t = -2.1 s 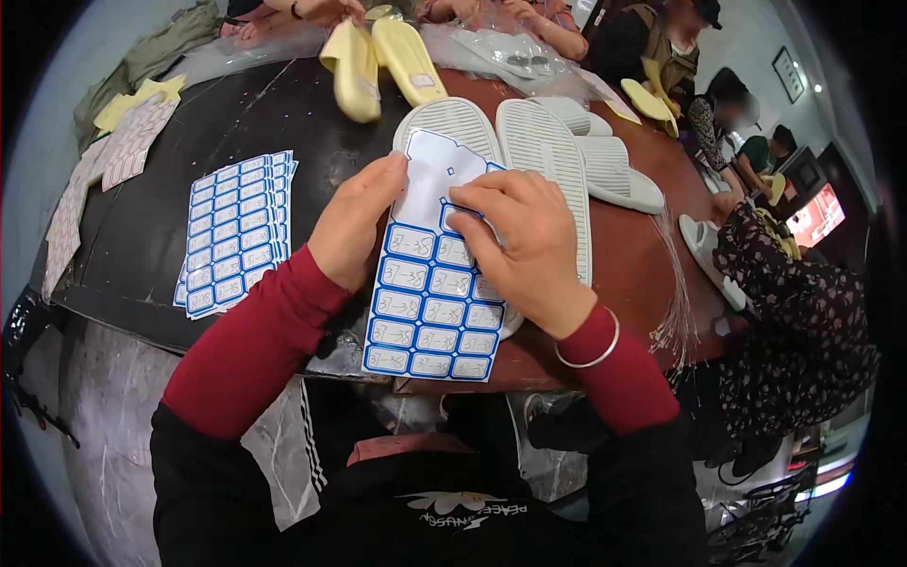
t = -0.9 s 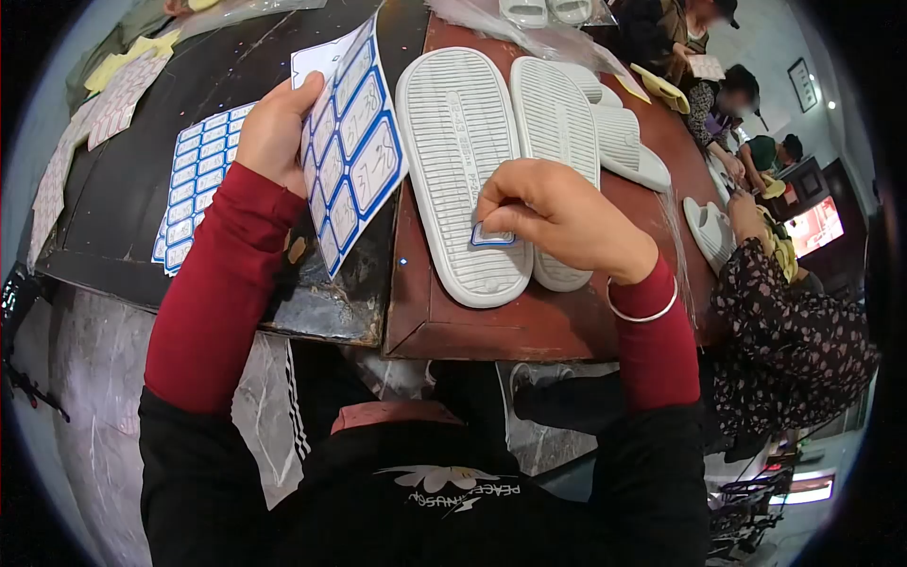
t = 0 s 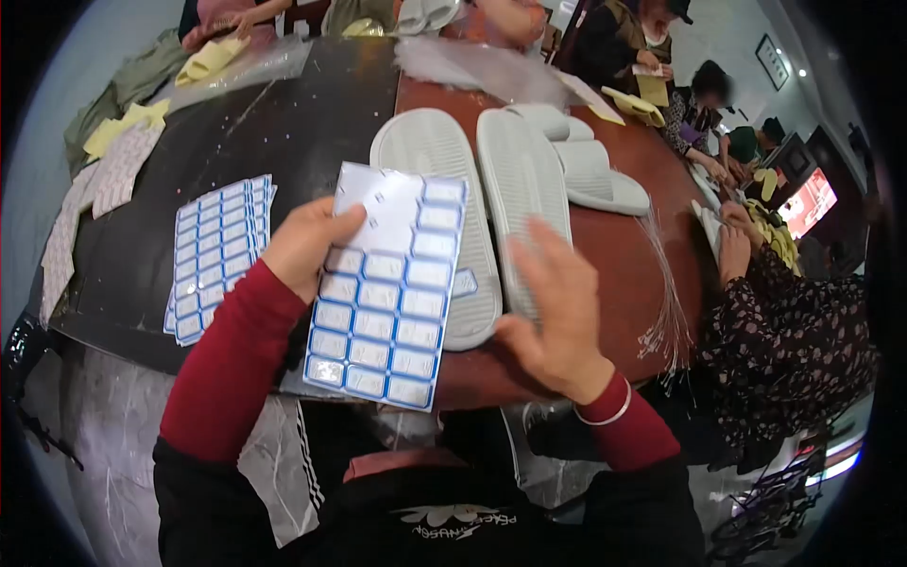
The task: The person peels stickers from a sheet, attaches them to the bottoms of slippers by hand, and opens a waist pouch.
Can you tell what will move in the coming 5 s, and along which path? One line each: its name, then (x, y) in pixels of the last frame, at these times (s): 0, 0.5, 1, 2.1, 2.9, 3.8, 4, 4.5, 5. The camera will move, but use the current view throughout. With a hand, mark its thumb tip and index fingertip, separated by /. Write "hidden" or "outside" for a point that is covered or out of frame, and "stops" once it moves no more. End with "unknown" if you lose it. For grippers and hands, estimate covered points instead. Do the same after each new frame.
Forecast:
blue-bordered sticker sheet: (387, 283) (398, 274) (365, 188) (400, 254) (396, 273) (394, 280) (400, 289) (400, 309) (406, 311)
white slipper: (442, 220) (377, 176) (308, 87) (507, 62) stops
white slipper: (526, 210) (488, 174) (466, 5) stops
white slipper: (595, 181) (595, 181) (595, 181) (442, 136) (492, 77) (312, 107) stops
white slipper: (547, 125) (547, 125) (541, 122) (612, 109) (504, 6) (378, 86) stops
left hand: (359, 203)/(378, 210) (375, 208)/(382, 211) (307, 151)/(321, 144) (322, 173)/(356, 158) (384, 208)/(391, 215) (384, 212)/(389, 218) (388, 224)/(389, 230) (395, 241)/(395, 247) (402, 242)/(402, 249)
right hand: (497, 322)/(515, 246) (499, 246)/(513, 191) (519, 122)/(548, 101) (669, 96)/(640, 75) outside/(520, 15) (470, 164)/(460, 182) (504, 199)/(498, 206) (503, 233)/(500, 226) (502, 237)/(500, 228)

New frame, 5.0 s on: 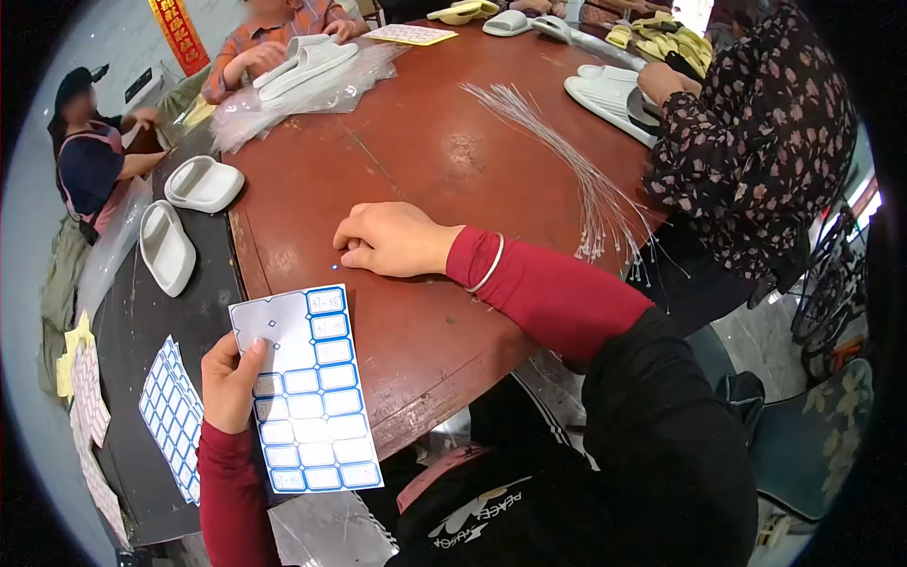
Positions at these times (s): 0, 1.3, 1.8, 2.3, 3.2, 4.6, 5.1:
blue-bordered sticker sheet: (306, 390) (304, 395) (306, 395) (307, 395) (303, 395) (219, 344) (255, 347)
white slipper: (612, 108) (612, 108) (612, 108) (612, 108) (612, 108) (270, 226) (270, 281)
white slipper: (609, 75) (609, 75) (609, 75) (541, 82) (402, 116) (332, 150) (384, 223)
left hand: (259, 341)/(269, 340) (260, 339)/(271, 339) (262, 339)/(272, 339) (264, 342)/(272, 339) (259, 339)/(270, 336) (154, 334)/(168, 305) (180, 329)/(194, 305)

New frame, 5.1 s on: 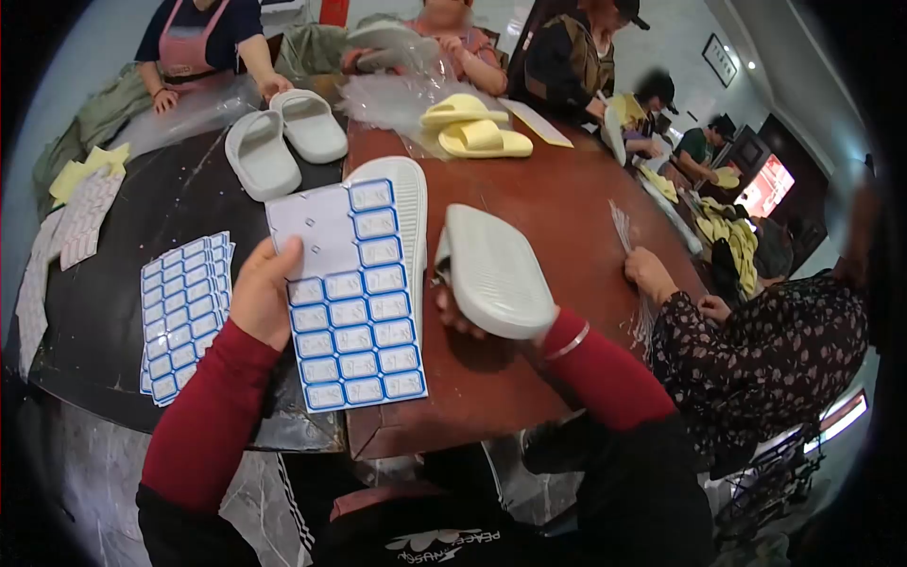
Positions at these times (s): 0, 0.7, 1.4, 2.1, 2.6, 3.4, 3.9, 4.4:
blue-bordered sticker sheet: (350, 298) (347, 303) (361, 305) (370, 305) (370, 303) (298, 248) (308, 249) (344, 258)
white slipper: (496, 269) (493, 297) (464, 271) stops
blue-bordered size sticker: (306, 291) (306, 291) (306, 291) (318, 305) (319, 300) (391, 315) (400, 311) (408, 308)
left hand: (292, 237)/(311, 227) (294, 243)/(315, 238) (315, 260)/(336, 260) (322, 266)/(349, 272) (317, 262)/(345, 264) (229, 234)/(248, 225) (239, 236)/(259, 223) (279, 236)/(302, 228)
right hand: (470, 264)/(445, 281) (524, 302)/(531, 258) (352, 302)/(336, 288) (355, 290)/(347, 284) (352, 286)/(342, 282) (402, 297)/(398, 291) (395, 313)/(383, 300) (416, 348)/(408, 328)

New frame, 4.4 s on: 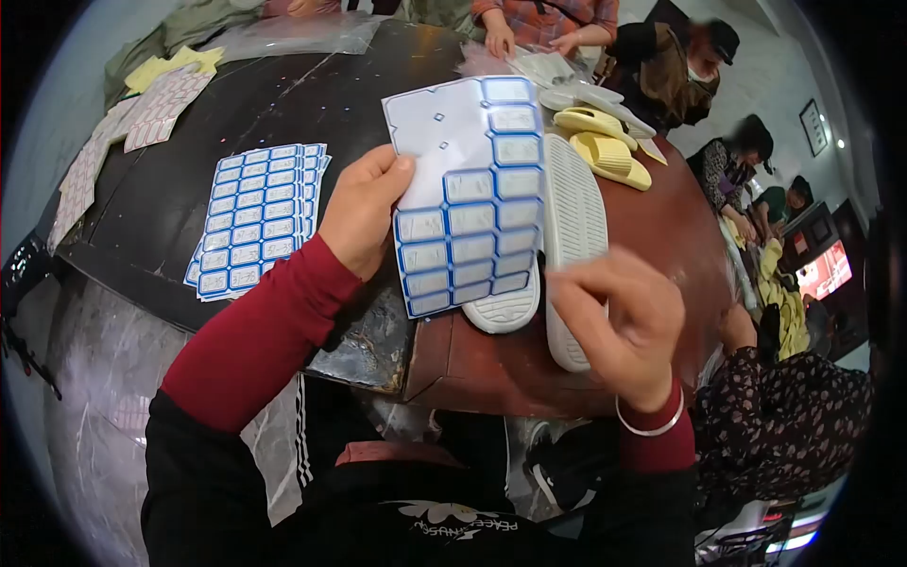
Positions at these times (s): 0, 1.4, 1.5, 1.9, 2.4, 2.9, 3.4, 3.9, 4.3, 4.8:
blue-bordered sticker sheet: (466, 198) (446, 241) (449, 249) (447, 249) (446, 249) (451, 242) (426, 216) (390, 160) (397, 168) (463, 201)
white slipper: (499, 227) (499, 227) (499, 227) (499, 227) (499, 227) (499, 227) (440, 176) (355, 103) (365, 90) (369, 100)
white slipper: (575, 244) (575, 244) (575, 244) (575, 244) (575, 244) (575, 244) (527, 192) (434, 79) (451, 89) (451, 89)
blue-bordered size sticker: (469, 186) (582, 219) (613, 250) (574, 312) (520, 201) (458, 103) stops
left hand: (404, 156)/(428, 156) (423, 172)/(435, 172) (426, 174)/(437, 175) (430, 180)/(438, 181) (429, 180)/(435, 182) (426, 187)/(430, 185) (407, 163)/(419, 164) (355, 124)/(364, 123) (365, 129)/(373, 127) (440, 159)/(453, 158)
right hand: (541, 308)/(542, 285) (593, 227)/(596, 218) (633, 241)/(632, 238) (592, 313)/(590, 302) (552, 347)/(570, 292) (592, 307)/(616, 272) (513, 242)/(521, 204) (448, 79)/(460, 76) (509, 155)/(506, 146) (560, 213)/(552, 190)

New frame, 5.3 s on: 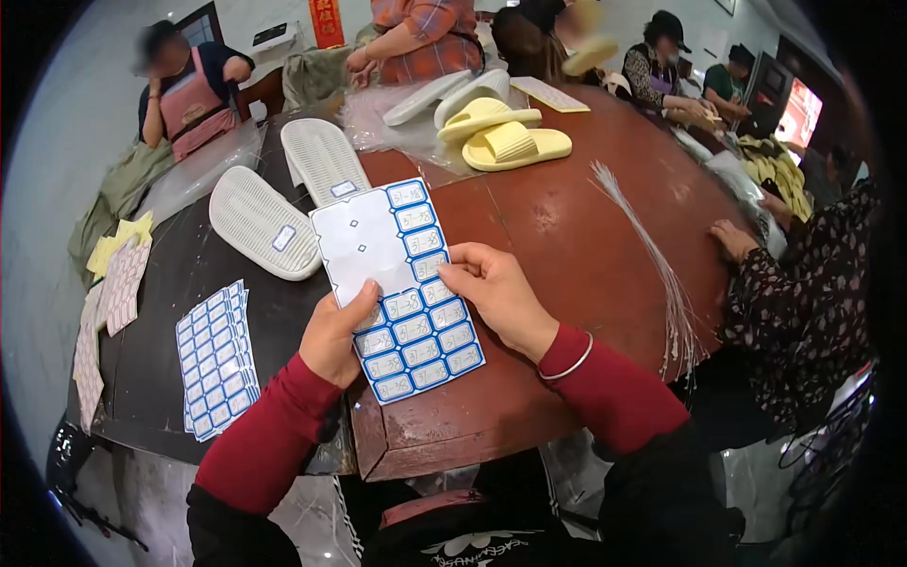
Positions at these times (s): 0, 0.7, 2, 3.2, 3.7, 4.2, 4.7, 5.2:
blue-bordered sticker sheet: (398, 291) (381, 298) (351, 295) (360, 305) stops
left hand: (372, 280)/(393, 268) (339, 278)/(361, 271) (311, 267)/(331, 260) (321, 273)/(343, 267) unknown
right hand: (441, 270)/(432, 254) (431, 290)/(422, 280) (443, 285)/(435, 278) (471, 261)/(468, 259) (453, 294)/(450, 288) (449, 299)/(446, 293) (451, 295)/(448, 289) (439, 299)/(434, 287)

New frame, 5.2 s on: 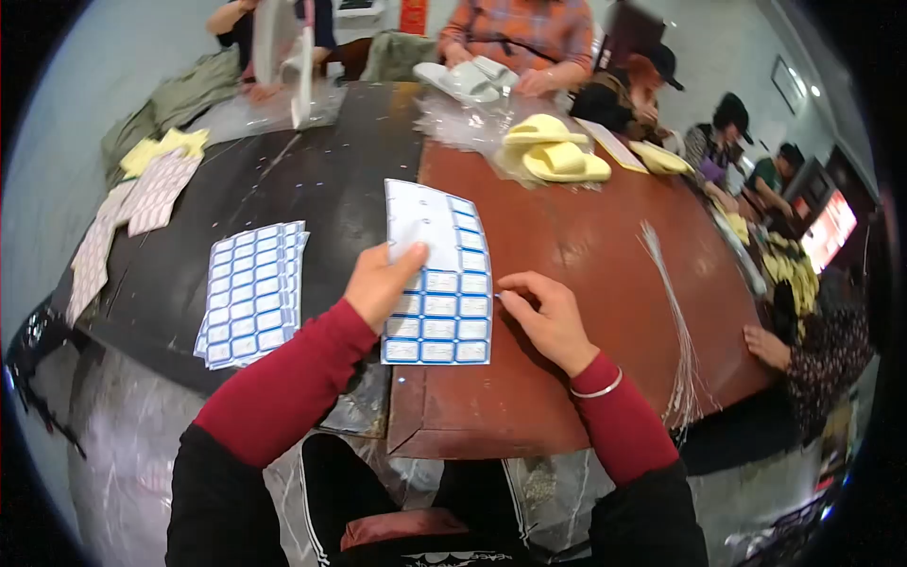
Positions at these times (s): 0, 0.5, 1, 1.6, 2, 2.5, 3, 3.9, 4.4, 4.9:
right hand: (509, 295)/(504, 285) (550, 279)/(552, 173) (524, 456)/(444, 354) (562, 511)/(467, 439) outside outside outside outside outside (498, 309)/(491, 296)

